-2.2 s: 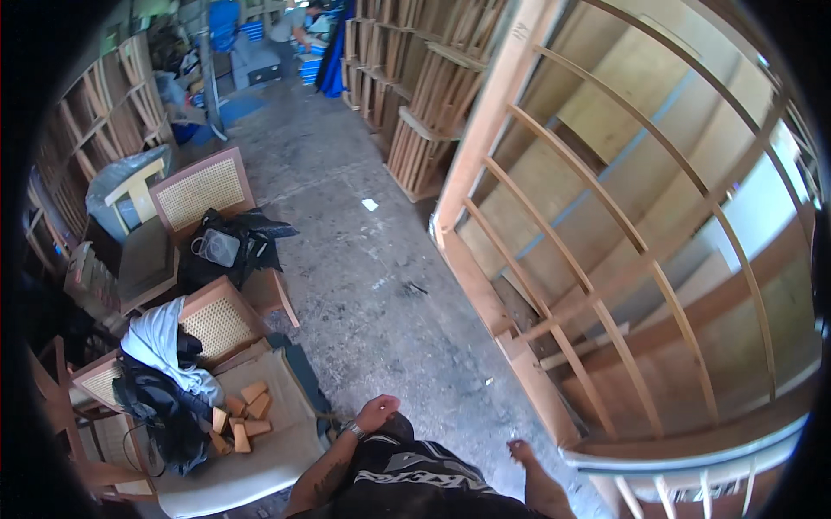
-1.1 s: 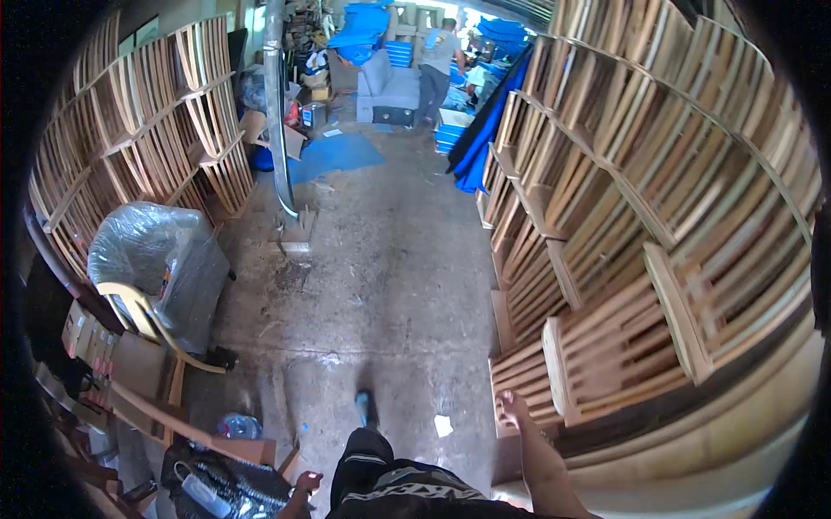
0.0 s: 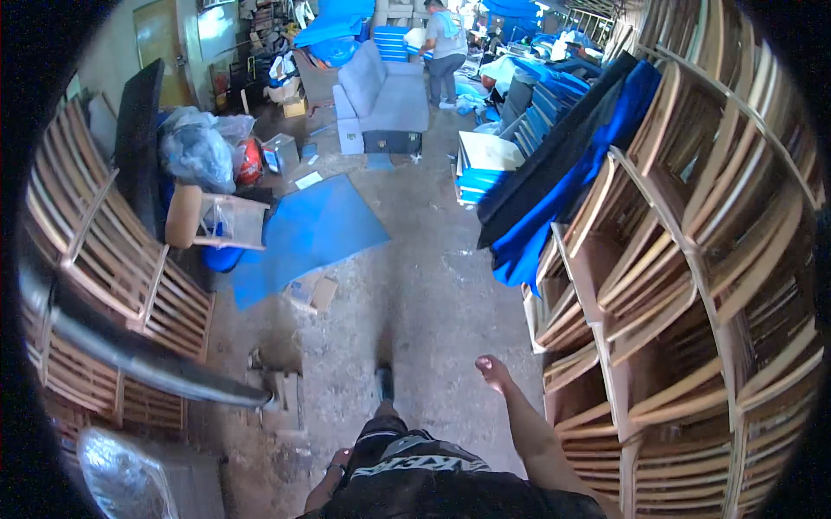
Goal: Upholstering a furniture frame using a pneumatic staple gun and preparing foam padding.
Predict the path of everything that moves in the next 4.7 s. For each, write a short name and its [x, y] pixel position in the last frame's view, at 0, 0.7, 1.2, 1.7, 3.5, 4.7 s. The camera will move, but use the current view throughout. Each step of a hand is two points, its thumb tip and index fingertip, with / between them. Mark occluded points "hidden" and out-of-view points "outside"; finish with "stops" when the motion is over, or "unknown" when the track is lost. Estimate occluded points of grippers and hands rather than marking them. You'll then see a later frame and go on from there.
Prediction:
left hand: [357, 448]/[354, 453] [348, 262]/[348, 264] [375, 192]/[373, 195] [404, 130]/[402, 134] [442, 75]/[440, 77] [491, 71]/[492, 72]
right hand: [478, 366]/[481, 364] [479, 315]/[481, 317] [462, 176]/[462, 179] [468, 167]/[470, 170] [489, 66]/[487, 68] [514, 77]/[515, 79]

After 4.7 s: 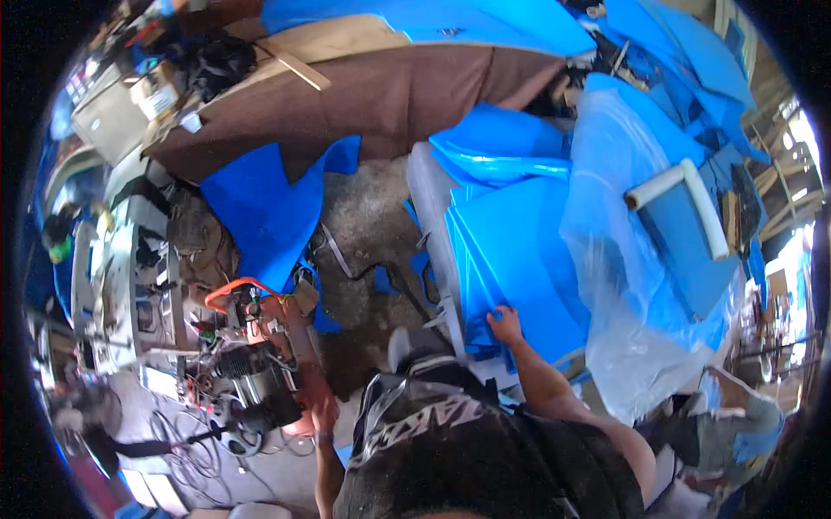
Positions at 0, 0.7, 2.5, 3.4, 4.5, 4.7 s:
large blue foam sheet: [493, 21] [493, 21] [522, 21] [505, 19] stops
left hand: [328, 408]/[324, 402] [364, 146]/[366, 152] outside [468, 21]/[465, 18] [468, 21]/[466, 19] unknown
right hand: [489, 316]/[498, 309] [440, 142]/[443, 145] [510, 31]/[507, 32] [569, 58]/[574, 61] [559, 55]/[563, 55] [559, 57]/[565, 58]

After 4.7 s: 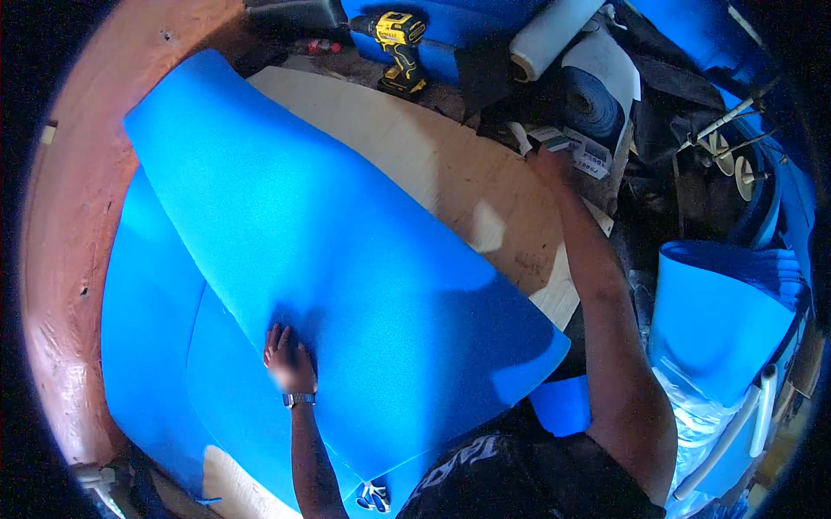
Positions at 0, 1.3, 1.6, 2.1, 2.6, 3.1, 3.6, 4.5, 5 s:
bunch of metal staple strips: hidden [547, 175] [529, 239] [413, 296] [432, 292] [418, 295] [410, 299] [345, 429] outside
single metal staple strip: hidden hidden hidden hidden hidden [536, 144] [537, 147] [346, 444] outside
right hand: [533, 146]/[545, 135] [549, 186]/[552, 174] [547, 265]/[540, 257] [539, 189]/[540, 184] [541, 159]/[546, 159] [533, 153]/[539, 151] [541, 155]/[550, 150] [385, 453]/[380, 454] outside

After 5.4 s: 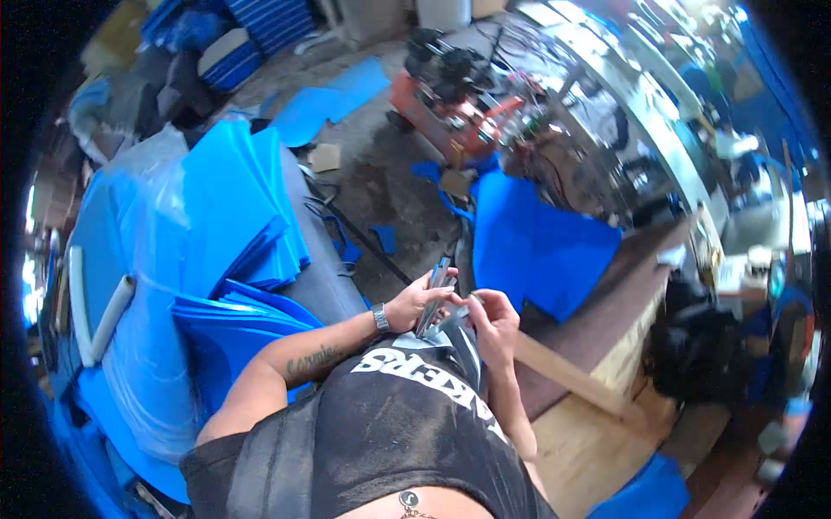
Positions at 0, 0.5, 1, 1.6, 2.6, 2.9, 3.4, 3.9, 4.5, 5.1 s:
bunch of metal staple strips: [434, 292] [453, 178] [364, 53] [277, 10] [157, 80] [132, 117] [111, 177] [118, 202] hidden hidden
single metal staple strip: [454, 315] [458, 194] [370, 60] outside [214, 47] [140, 93] hidden hidden [112, 169] [98, 188]
left hand: [450, 291]/[456, 274] [465, 179]/[471, 183] [374, 49]/[380, 52] [283, 5]/[284, 7] [156, 79]/[158, 80] [131, 116]/[132, 119] [109, 176]/[111, 182] [117, 200]/[119, 201] [133, 212]/[136, 217] [112, 222]/[114, 226]
right hand: [477, 301]/[478, 296] [481, 172]/[478, 176] [389, 39]/[390, 45] outside [207, 51]/[210, 51] [134, 97]/[137, 97] [139, 132]/[142, 129] [119, 158]/[122, 156] [109, 174]/[113, 171] [96, 190]/[99, 188]

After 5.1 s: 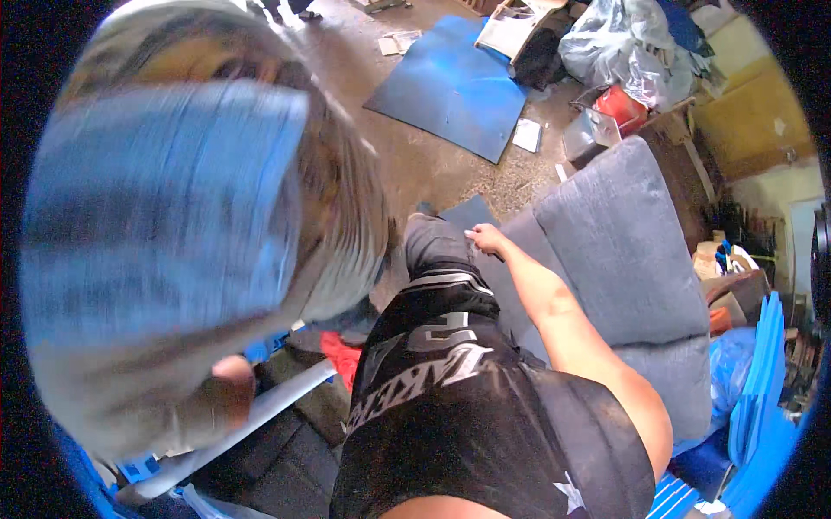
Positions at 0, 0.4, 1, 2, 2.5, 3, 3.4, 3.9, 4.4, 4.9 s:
bunch of metal staple strips: hidden hidden hidden [226, 114] [196, 65] [203, 37] [213, 14] outside outside outside
single metal staple strip: [470, 236] [439, 177] [399, 108] [249, 23] [254, 2] outside outside outside outside outside
left hand: [363, 358]/[356, 356] [394, 283]/[389, 290] [367, 209]/[370, 220] [226, 109]/[229, 115] [200, 61]/[198, 67] [207, 32]/[205, 37] [216, 11]/[214, 16] outside outside outside
right hand: [464, 232]/[469, 238] [471, 162]/[478, 169] [395, 105]/[404, 110] [246, 23]/[251, 25] [265, 11]/[269, 12] outside outside outside outside outside

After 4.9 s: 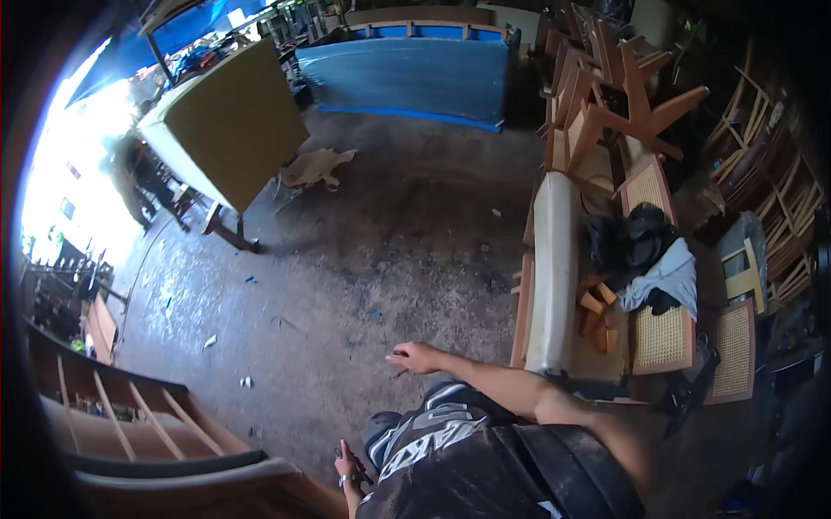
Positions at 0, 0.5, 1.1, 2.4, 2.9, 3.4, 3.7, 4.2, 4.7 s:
bunch of metal staple strips: [348, 458] [297, 276] [407, 146] [623, 120] [629, 118] hidden hidden hidden hidden
single metal staple strip: [396, 363] [379, 259] [441, 147] [629, 123] hidden hidden hidden hidden hidden
left hand: [343, 440]/[352, 454] [300, 262]/[300, 272] [417, 138]/[414, 146] [618, 118]/[618, 122] [625, 121]/[633, 117] [519, 69]/[519, 66] [452, 57]/[452, 60] [364, 99]/[366, 105] [317, 116]/[320, 122]
right hand: [390, 359]/[400, 362] [373, 251]/[384, 262] [437, 141]/[440, 154] [628, 117]/[624, 122] [625, 110]/[622, 116] [518, 63]/[516, 66] [448, 55]/[447, 58] [393, 50]/[394, 54] [329, 49]/[329, 53]

